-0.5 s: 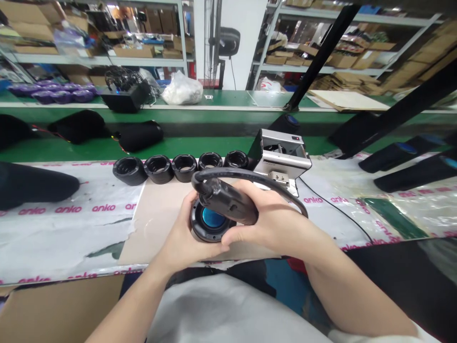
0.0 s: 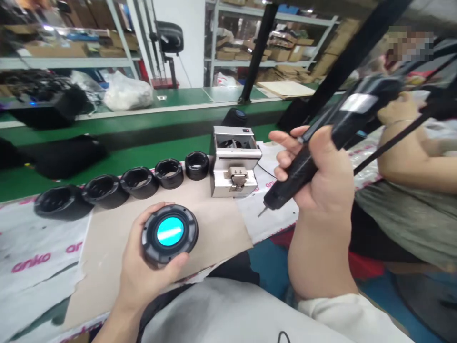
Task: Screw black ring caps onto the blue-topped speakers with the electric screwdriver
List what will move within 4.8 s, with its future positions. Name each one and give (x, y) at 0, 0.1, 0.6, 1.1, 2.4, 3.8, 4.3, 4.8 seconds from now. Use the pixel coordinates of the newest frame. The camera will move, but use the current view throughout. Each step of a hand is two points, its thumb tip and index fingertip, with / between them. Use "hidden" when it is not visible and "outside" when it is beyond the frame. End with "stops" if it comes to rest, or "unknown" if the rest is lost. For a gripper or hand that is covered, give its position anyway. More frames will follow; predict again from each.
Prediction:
black electric screwdriver: (330, 139) (375, 121) (291, 109) (275, 128) (254, 81) hidden hidden (368, 60)
blue-topped black speaker: (170, 235) (183, 224) (204, 210) stops
left hand: (188, 243)/(163, 205) (199, 234)/(178, 197) (219, 224)/(198, 184) (220, 225)/(200, 185) (221, 221)/(200, 184) (223, 227)/(203, 188) (210, 218)/(198, 203) (212, 221)/(195, 183)
right hand: (313, 122)/(297, 136) (358, 96)/(331, 125) (256, 105)/(263, 132) (243, 120)/(256, 140) unknown

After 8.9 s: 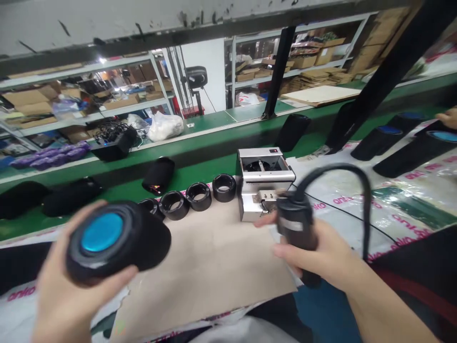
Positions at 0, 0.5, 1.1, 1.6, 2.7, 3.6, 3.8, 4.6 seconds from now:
black electric screwdriver: (298, 232) (195, 210) (203, 218) (213, 236) (214, 235) (196, 265) (190, 260) (182, 257)
blue-topped black speaker: (118, 240) (103, 298) (121, 306) (155, 287) (161, 288) (169, 275) (170, 276) (167, 278)
stack of black ring caps: (199, 195) (191, 195) (189, 212) (192, 241) (205, 231) stops
left hand: (143, 256)/(102, 201) (131, 307)/(90, 265) (139, 315)/(109, 272) (172, 306)/(141, 255) (179, 309)/(156, 251) (185, 306)/(166, 241) (184, 311)/(165, 241) (187, 307)/(166, 240)
right hand: (264, 243)/(261, 223) (196, 230)/(188, 215) (193, 246)/(194, 229) (198, 268)/(202, 242) (222, 242)/(213, 227) (184, 296)/(174, 263) (174, 333)/(166, 245) (167, 316)/(158, 246)

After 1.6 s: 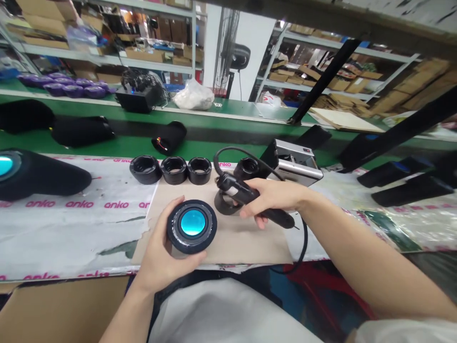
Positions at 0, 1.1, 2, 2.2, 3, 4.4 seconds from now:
black electric screwdriver: (253, 200) (242, 204) (251, 213) (247, 208) (233, 206) (227, 212)
blue-topped black speaker: (191, 227) (203, 227) (208, 220) (209, 220) (206, 222) (205, 226)
stack of black ring caps: (227, 201) (236, 197) stops
left hand: (204, 244)/(181, 199) (212, 247)/(204, 197) (218, 246)/(209, 193) (218, 249)/(209, 193) (220, 247)/(209, 192) (221, 245)/(198, 198)
right hand: (240, 219)/(235, 204) (249, 210)/(242, 197) (237, 233)/(230, 207) (231, 253)/(222, 192) (218, 244)/(210, 193) (225, 238)/(214, 202)

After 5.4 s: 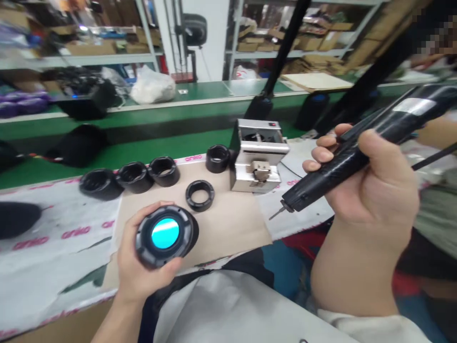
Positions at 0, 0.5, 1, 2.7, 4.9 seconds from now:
black electric screwdriver: (361, 152) (372, 93) (336, 100) (359, 45) hidden
blue-topped black speaker: (167, 235) (232, 206) (233, 205) (229, 204) (228, 204)
black ring cap: (165, 235) (231, 205) (232, 204) (228, 204) (227, 201)
left hand: (190, 252)/(162, 206) (250, 227)/(227, 180) (250, 230)/(227, 179) (244, 222)/(220, 180) (246, 219)/(219, 181)
right hand: (360, 128)/(343, 130) (366, 71)/(319, 115) (320, 83)/(299, 120) unknown

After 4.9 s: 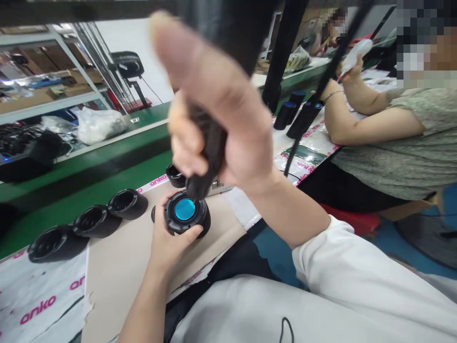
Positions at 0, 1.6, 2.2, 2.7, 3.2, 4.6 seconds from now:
black electric screwdriver: (218, 76) (43, 87) hidden (271, 185) (263, 199) (165, 205)
blue-topped black speaker: (187, 213) (188, 211) (196, 217) (48, 146) hidden hidden
black ring cap: (185, 212) (188, 212) (195, 216) hidden hidden hidden
left hand: (203, 220)/(176, 195) (205, 224)/(182, 201) (214, 241)/(185, 198) (85, 138)/(58, 140) (146, 129)/(135, 119) (143, 266)/(94, 250)

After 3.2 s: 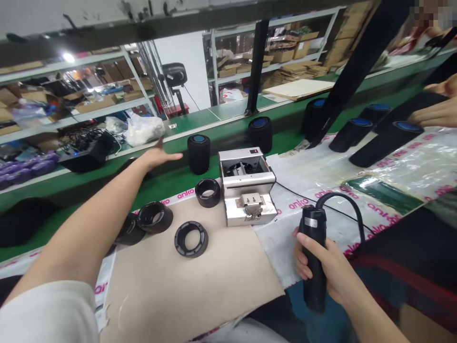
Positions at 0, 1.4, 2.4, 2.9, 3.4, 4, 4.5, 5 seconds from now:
black electric screwdriver: (313, 255) (189, 232) (269, 256) (252, 257) (155, 292) (164, 278) (140, 306) (144, 304)
blue-topped black speaker: hidden (100, 329) (132, 309) outside outside outside outside outside
black ring cap: hidden hidden (244, 265) (241, 261) (155, 316) (148, 304) (140, 327) (142, 329)
left hand: (181, 143)/(173, 131) (157, 306)/(115, 272) (159, 311)/(119, 268) (165, 326)/(128, 272) (177, 342)/(156, 267) outside/(148, 261) outside/(144, 276) (184, 323)/(116, 299)
right hand: (294, 231)/(295, 240) (200, 255)/(179, 227) (263, 281)/(249, 239) (254, 275)/(240, 246) (166, 342)/(129, 293) outside/(135, 264) outside/(110, 295) outside/(116, 292)

